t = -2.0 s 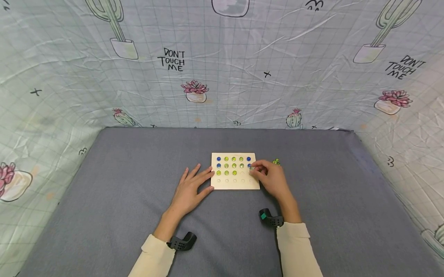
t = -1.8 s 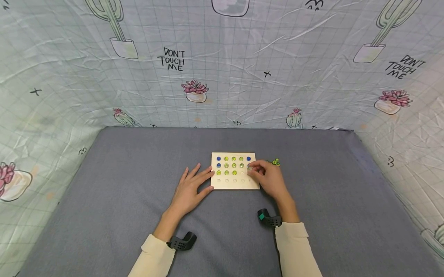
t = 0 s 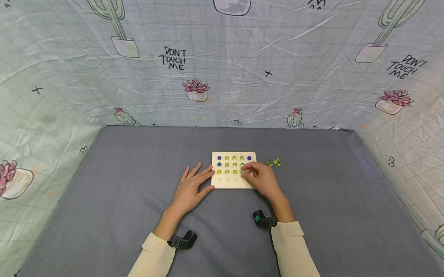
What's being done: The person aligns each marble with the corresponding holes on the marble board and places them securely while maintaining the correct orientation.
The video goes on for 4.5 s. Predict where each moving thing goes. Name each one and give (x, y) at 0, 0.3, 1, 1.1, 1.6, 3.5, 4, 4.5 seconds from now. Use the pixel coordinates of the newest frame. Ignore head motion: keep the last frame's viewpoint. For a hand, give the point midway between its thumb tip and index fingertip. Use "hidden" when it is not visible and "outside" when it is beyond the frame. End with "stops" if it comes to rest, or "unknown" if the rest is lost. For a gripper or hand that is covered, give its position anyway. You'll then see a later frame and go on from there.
right hand: (241, 173) (241, 173) (241, 172) (242, 172) (253, 168) (267, 167) stops

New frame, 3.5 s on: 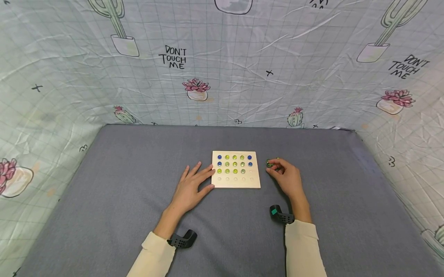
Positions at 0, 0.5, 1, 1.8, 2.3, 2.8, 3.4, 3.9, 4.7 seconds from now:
green glass marble: (269, 165) (269, 166) (269, 168) (269, 167) (269, 167) (268, 165) (263, 165) (257, 167) (251, 169)
right hand: (267, 166) (267, 167) (266, 168) (266, 168) (267, 168) (266, 166) (261, 166) (255, 168) (250, 171)

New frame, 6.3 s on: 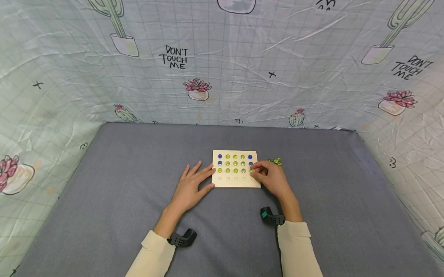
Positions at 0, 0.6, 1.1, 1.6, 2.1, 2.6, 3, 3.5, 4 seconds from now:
right hand: (250, 172) (250, 170) (260, 167) (269, 164) (276, 165) stops

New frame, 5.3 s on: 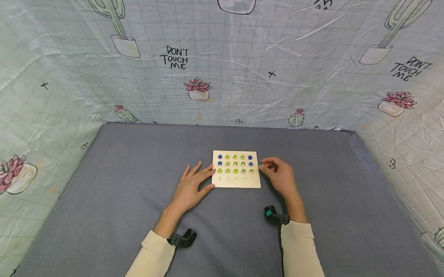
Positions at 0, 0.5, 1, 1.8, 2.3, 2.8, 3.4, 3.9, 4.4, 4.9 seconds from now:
green glass marble: (262, 165) (253, 165) (244, 166) (235, 170) (226, 174) (221, 177) stops
right hand: (260, 165) (251, 166) (242, 168) (232, 172) (223, 175) (219, 178) stops

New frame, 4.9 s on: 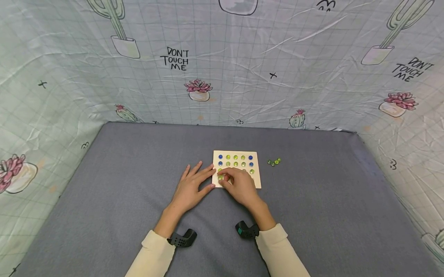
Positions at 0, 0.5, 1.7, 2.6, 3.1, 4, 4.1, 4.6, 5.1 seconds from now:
right hand: (217, 178) (221, 175) (253, 163) (263, 163) (266, 163) (267, 163) stops

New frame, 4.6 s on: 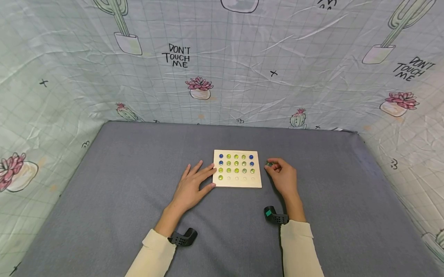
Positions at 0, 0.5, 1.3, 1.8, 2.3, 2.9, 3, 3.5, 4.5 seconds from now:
clear greenish glass marble: (268, 163) (268, 164) (267, 165) (265, 164) (262, 163) (255, 164) (253, 164) (245, 166) (231, 173)
right hand: (266, 164) (265, 164) (265, 165) (264, 165) (261, 164) (253, 165) (252, 165) (242, 168) (228, 175)

